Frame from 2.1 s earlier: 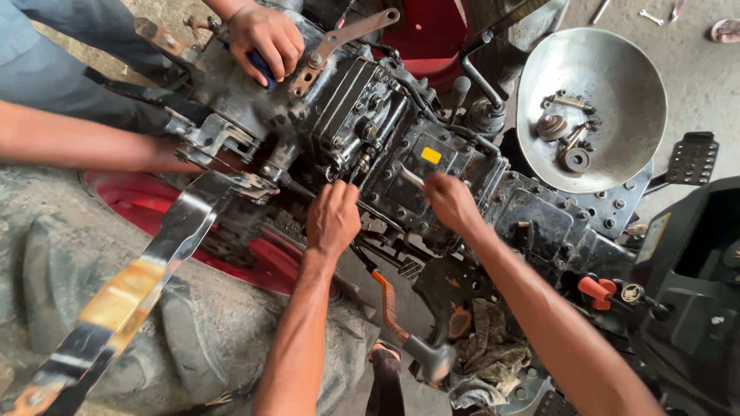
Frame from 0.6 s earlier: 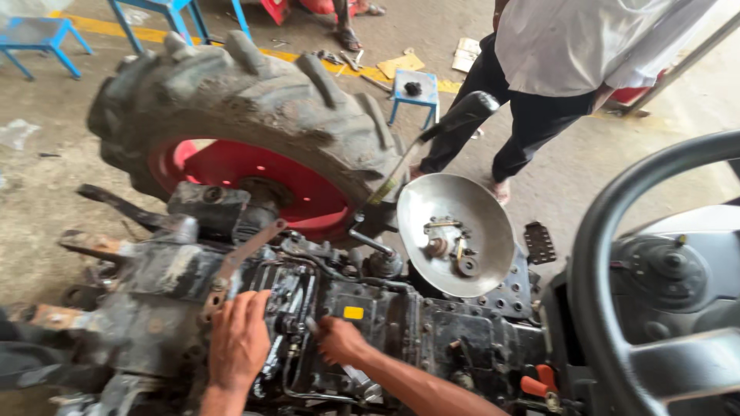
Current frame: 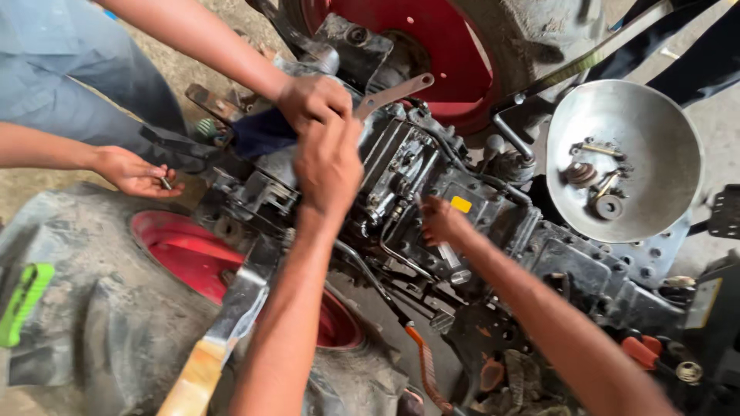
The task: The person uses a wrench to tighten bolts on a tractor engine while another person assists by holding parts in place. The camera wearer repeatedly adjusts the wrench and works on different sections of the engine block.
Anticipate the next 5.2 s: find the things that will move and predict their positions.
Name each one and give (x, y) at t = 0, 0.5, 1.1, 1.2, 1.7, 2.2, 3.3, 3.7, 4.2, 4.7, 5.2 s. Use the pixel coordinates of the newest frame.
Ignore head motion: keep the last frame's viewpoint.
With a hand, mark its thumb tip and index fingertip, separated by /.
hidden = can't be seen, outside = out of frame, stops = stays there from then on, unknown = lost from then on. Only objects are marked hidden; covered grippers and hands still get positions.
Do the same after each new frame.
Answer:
silver combination wrench: (442, 240) (459, 175) (460, 194) (462, 188) (451, 215) (410, 243) (461, 171) (434, 223) (412, 236) (462, 171) (434, 223)
left hand: (352, 135)/(357, 135) (329, 149)/(331, 145) stops
right hand: (427, 210)/(420, 205) (435, 176)/(428, 174) (433, 182)/(427, 183) (429, 179)/(424, 177) (432, 199)/(428, 203) (410, 219)/(402, 210) (439, 174)/(431, 175) (429, 214)/(419, 201) (412, 220)/(405, 204) (439, 173)/(432, 176) (430, 217)/(422, 207)

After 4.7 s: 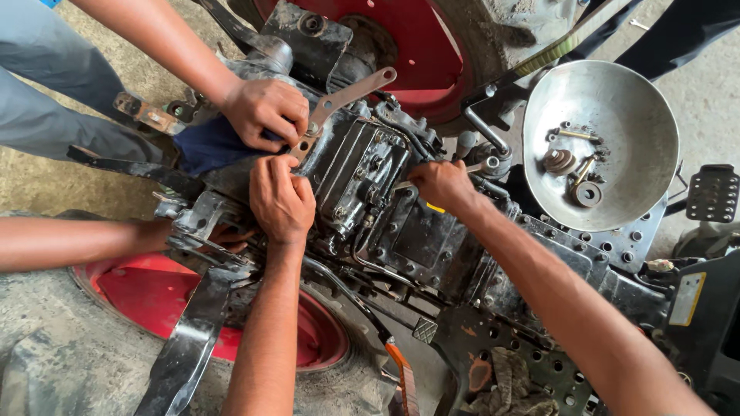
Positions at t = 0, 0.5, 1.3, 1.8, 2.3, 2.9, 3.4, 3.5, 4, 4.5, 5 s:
silver combination wrench: (443, 176) (418, 231) (435, 212) (394, 248) (421, 230) (441, 188) (423, 230) (441, 211) (401, 244) (422, 226) (444, 178)
right hand: (419, 179)/(413, 181) (413, 224)/(404, 214) (422, 203)/(417, 205) (393, 233)/(383, 229) (404, 216)/(400, 208) (416, 184)/(417, 185) (422, 231)/(411, 221) (416, 198)/(414, 198) (398, 228)/(389, 221) (407, 211)/(402, 212) (419, 182)/(417, 183)

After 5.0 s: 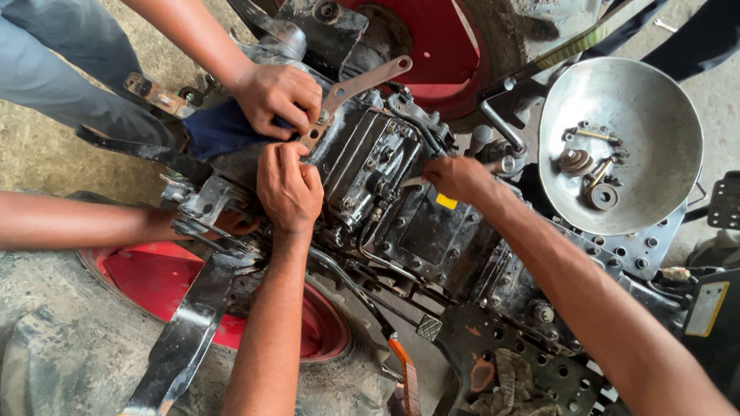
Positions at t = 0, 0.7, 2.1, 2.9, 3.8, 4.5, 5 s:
left hand: (297, 159)/(300, 150) (301, 156)/(301, 148) (302, 159)/(302, 150) (345, 148)/(341, 150) (349, 126)/(344, 126) (345, 152)/(342, 153) (363, 162)/(345, 160)
right hand: (427, 176)/(425, 179) (426, 184)/(444, 195) (420, 177)/(435, 181) (439, 175)/(469, 178) (432, 179)/(460, 184) (433, 172)/(438, 174) (430, 170)/(445, 174)

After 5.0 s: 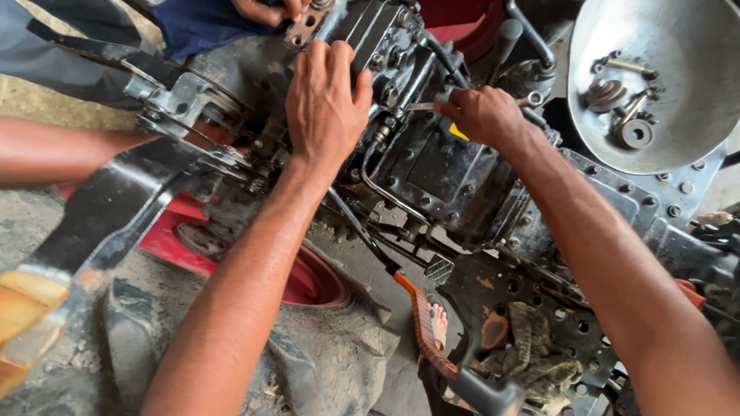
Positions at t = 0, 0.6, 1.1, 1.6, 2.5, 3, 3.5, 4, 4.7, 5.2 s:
silver combination wrench: (465, 104) (473, 87) (477, 80) (463, 114) (448, 113) (447, 124) (460, 122) (454, 146) (490, 153) (461, 187)
black rag: hidden hidden hidden hidden (475, 219) (475, 219) (475, 219) (475, 219) (475, 219) (441, 199)
left hand: (370, 67)/(349, 62) (359, 77)/(357, 46) (359, 64)/(357, 35) (351, 105)/(353, 74) (349, 104)/(354, 73) (350, 97)/(355, 69) (349, 87)/(359, 64) (349, 102)/(356, 77) (385, 89)/(397, 84) (483, 121)/(494, 161)
right hand: (445, 107)/(462, 114) (495, 95)/(501, 107) (511, 92)/(506, 99) (457, 130)/(477, 123) (418, 122)/(418, 124) (447, 103)/(471, 132) (466, 103)/(477, 130) (452, 120)/(465, 140) (492, 148)/(465, 182) (460, 183)/(451, 177)

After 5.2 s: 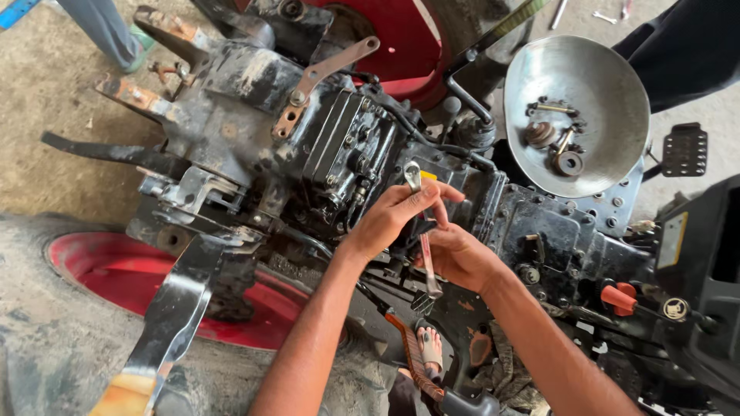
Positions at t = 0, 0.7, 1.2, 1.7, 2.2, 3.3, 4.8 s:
silver combination wrench: (423, 235) (330, 199) (322, 200) (321, 196) (318, 195) stops
black rag: (409, 245) (428, 232) (382, 244) (388, 241) (374, 238) (380, 254) (376, 223)
left hand: (429, 186)/(445, 213) (312, 138)/(330, 179) (305, 144)/(322, 183) (303, 143)/(320, 181) (302, 142)/(319, 180) (302, 143)/(316, 179) (298, 142)/(313, 179)
right hand: (424, 228)/(416, 223) (431, 203)/(430, 203) (369, 224)/(366, 200) (373, 219)/(370, 201) (372, 232)/(354, 210) (366, 234)/(357, 220) (367, 197)/(371, 191)

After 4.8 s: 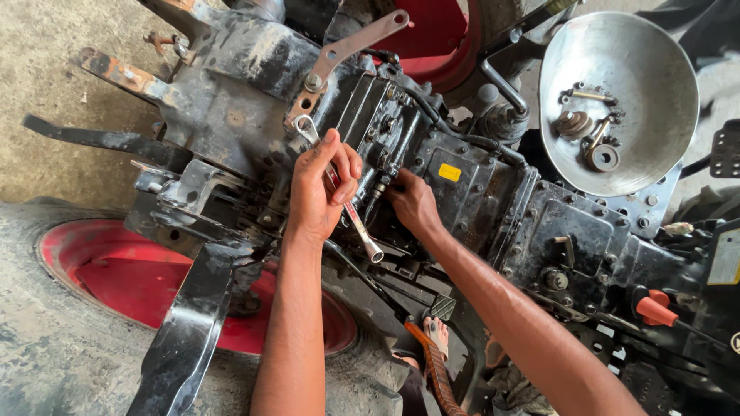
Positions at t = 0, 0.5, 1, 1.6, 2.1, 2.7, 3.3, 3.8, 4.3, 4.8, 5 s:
silver combination wrench: (341, 193) (342, 194) (342, 191) (342, 191) (341, 196) (342, 196) (374, 212) (430, 240) (451, 233) (413, 188) (403, 176)
black rag: (397, 217) (391, 220) (399, 226) (402, 219) (407, 224) (407, 238) (473, 229) (447, 209) (463, 266) hidden hidden
left hand: (324, 134)/(339, 176) (328, 134)/(340, 176) (327, 134)/(339, 176) (328, 135)/(340, 176) (326, 135)/(339, 177) (325, 136)/(338, 176) (360, 149)/(399, 174) (404, 203)/(436, 191) (339, 273)/(326, 248) (332, 234)/(330, 242) (341, 223)/(325, 237)
right hand: (387, 188)/(390, 181) (387, 201)/(383, 199) (387, 200)/(383, 195) (398, 195)/(390, 185) (397, 191)/(393, 184) (400, 206)/(390, 208) (514, 163)/(500, 179) (457, 243)/(465, 235) (458, 235)/(454, 243) (398, 198)/(401, 194) (386, 187)/(391, 181)

